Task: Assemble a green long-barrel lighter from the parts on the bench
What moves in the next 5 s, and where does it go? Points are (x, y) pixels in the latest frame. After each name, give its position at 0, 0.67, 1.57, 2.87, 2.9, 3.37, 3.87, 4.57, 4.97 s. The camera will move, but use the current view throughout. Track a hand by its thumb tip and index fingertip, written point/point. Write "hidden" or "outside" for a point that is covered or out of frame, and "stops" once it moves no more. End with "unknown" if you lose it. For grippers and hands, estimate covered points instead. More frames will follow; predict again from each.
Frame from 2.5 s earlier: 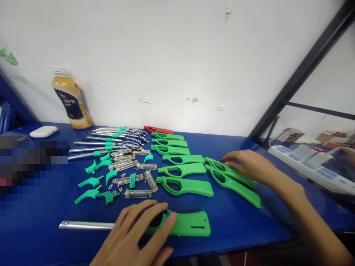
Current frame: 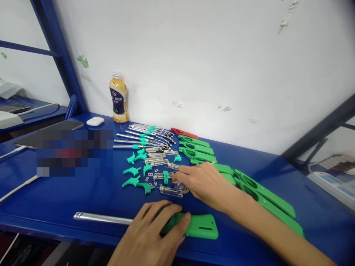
green long-barrel lighter: (157, 224) (153, 221) (157, 218) (163, 218) (163, 218) (164, 218) (161, 217) (166, 217) (166, 217)
small dark purple-handled screwdriver: (181, 187) (244, 241) (250, 259) (252, 247) (253, 248) (263, 248) (252, 245) (247, 253) (286, 264)
tiny metal screw: hidden hidden (219, 222) (222, 215) (223, 215) (228, 228) hidden hidden hidden
left hand: (176, 225)/(190, 216) (175, 227)/(191, 216) (211, 217)/(217, 218) (208, 211)/(224, 216) (209, 211)/(225, 217) (207, 213)/(231, 224) (199, 210)/(219, 215) (217, 209)/(225, 218) (217, 209)/(221, 217)
right hand: (187, 180)/(176, 182) (225, 224)/(215, 220) (230, 229)/(222, 223) (232, 217)/(225, 219) (232, 217)/(226, 219) (233, 222)/(233, 233) (225, 220)/(222, 224) (229, 218)/(218, 215) (248, 221)/(241, 217)

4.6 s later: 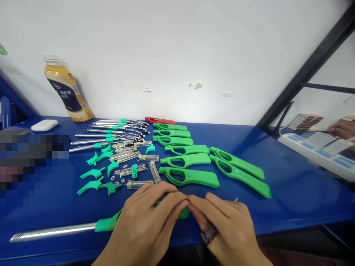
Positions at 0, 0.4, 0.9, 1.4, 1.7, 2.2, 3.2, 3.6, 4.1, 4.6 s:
small dark purple-handled screwdriver: (211, 231) (242, 234) (243, 227) (242, 225) (261, 213) (237, 177) (212, 178) (198, 179) (201, 184) (195, 189)
tiny metal screw: hidden hidden hidden hidden hidden hidden (185, 199) (183, 200) (177, 203) (177, 204)
left hand: (179, 196)/(189, 202) (179, 196)/(187, 201) (163, 207)/(185, 203) (172, 204)/(186, 203) (174, 203)/(187, 200) (176, 198)/(186, 200) (183, 210)/(187, 209) (184, 210)/(186, 207) stops
right hand: (195, 201)/(186, 200) (211, 199)/(204, 197) (218, 196)/(209, 195) (218, 195)/(208, 198) (241, 191)/(223, 192) (261, 152)/(247, 194) (222, 171)/(201, 189) (200, 173)/(185, 158) (193, 181)/(196, 161) (203, 180)/(184, 172)

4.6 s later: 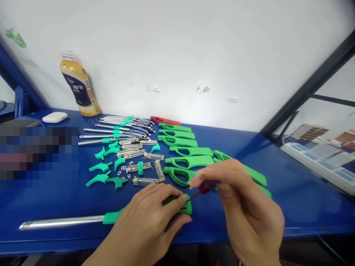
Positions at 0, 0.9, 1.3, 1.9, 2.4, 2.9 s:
left hand: (191, 210)/(191, 202) (192, 214)/(185, 201) (191, 214)/(184, 199) (190, 216)/(184, 203) (174, 211)/(187, 199) (172, 211)/(183, 197)

